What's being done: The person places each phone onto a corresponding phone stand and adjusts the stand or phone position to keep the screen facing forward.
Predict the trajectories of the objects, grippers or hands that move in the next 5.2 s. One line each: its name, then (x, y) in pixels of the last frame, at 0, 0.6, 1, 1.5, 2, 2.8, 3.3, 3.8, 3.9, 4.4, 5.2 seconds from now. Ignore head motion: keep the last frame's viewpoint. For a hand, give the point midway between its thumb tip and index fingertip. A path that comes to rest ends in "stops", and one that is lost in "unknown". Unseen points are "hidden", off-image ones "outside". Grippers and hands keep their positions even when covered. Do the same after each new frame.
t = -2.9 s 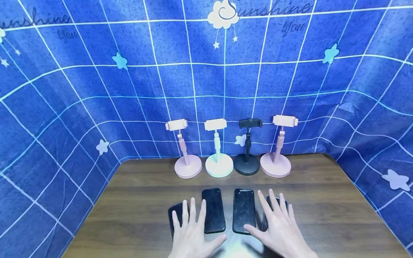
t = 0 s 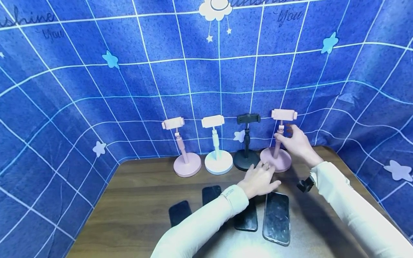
pink phone stand: (278, 142) (279, 142) (278, 142) (278, 143) (279, 145) (280, 153) (281, 158) (282, 160) (281, 160) (282, 163) (283, 168)
left hand: (273, 174) (272, 173) (271, 175) (270, 176) (272, 181) (280, 195) (280, 201) (273, 188) (274, 188) (275, 192) (277, 198)
right hand: (277, 129) (275, 130) (274, 133) (273, 133) (274, 137) (275, 145) (276, 149) (277, 151) (276, 151) (277, 153) (278, 158)

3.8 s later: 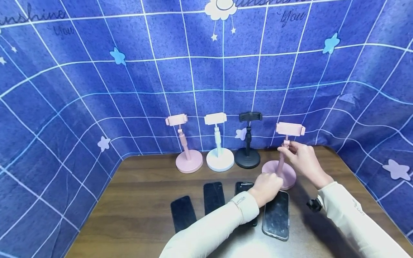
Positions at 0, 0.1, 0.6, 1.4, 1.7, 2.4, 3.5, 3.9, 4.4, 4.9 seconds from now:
pink phone stand: (282, 158) (282, 158) (283, 161) (283, 165) (283, 166) (284, 170) (287, 165) stops
phone with clear case: (276, 214) (276, 214) (276, 214) (276, 214) (276, 214) (276, 214) (276, 214) (276, 214) (282, 226) (283, 222)
left hand: (273, 185) (274, 186) (275, 189) (277, 194) (275, 195) (273, 198) (268, 220) (260, 234) (257, 244) (261, 247)
right hand: (277, 149) (277, 148) (277, 150) (279, 156) (278, 157) (279, 160) (286, 178) (289, 195) (284, 205) (281, 207)

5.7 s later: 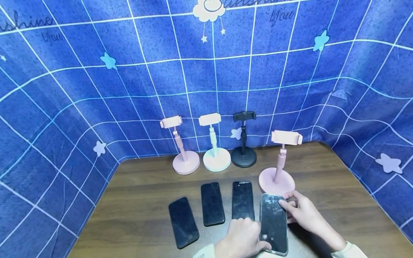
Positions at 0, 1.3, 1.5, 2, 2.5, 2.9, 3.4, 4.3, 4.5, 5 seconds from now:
phone with clear case: (274, 224) (265, 177) (263, 173) (271, 165) (282, 152) (291, 140) (291, 137) stops
left hand: (260, 243) (256, 191) (255, 186) (261, 175) (266, 166) (267, 165) (266, 156) (270, 135) (273, 132) (276, 132)
right hand: (276, 201) (269, 189) (266, 189) (273, 182) (284, 169) (291, 157) (292, 154) stops

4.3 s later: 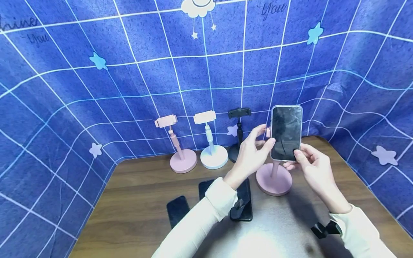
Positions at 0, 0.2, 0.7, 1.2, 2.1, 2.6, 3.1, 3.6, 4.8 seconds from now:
right hand: (288, 149) (288, 149) (287, 148) (300, 138) (293, 135) (297, 137) (298, 137) (299, 137) (296, 140)

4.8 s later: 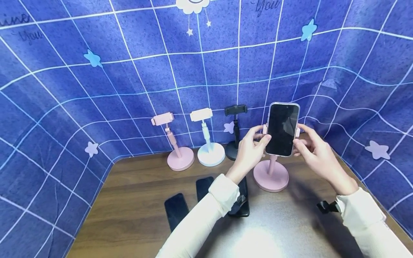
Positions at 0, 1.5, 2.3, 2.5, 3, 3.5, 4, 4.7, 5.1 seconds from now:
left hand: (263, 131) (238, 166) (238, 163) (238, 162) (239, 161) (238, 156) (239, 155) (236, 156) (234, 160)
right hand: (291, 135) (246, 164) (236, 140) (234, 136) (233, 131) (234, 124) (233, 123) (230, 126) (230, 131)

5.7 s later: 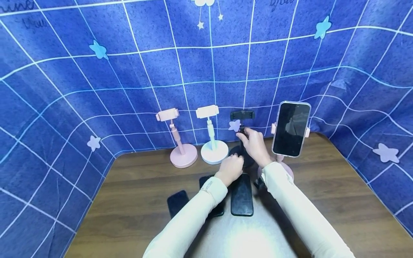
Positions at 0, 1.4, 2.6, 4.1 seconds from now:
black phone stand: (242, 140) (242, 150) (246, 153) (247, 157)
black phone: (242, 195) (242, 203) (242, 208) (242, 213)
left hand: (237, 164) (237, 176) (241, 181) (240, 185)
right hand: (235, 135) (235, 144) (239, 148) (239, 151)

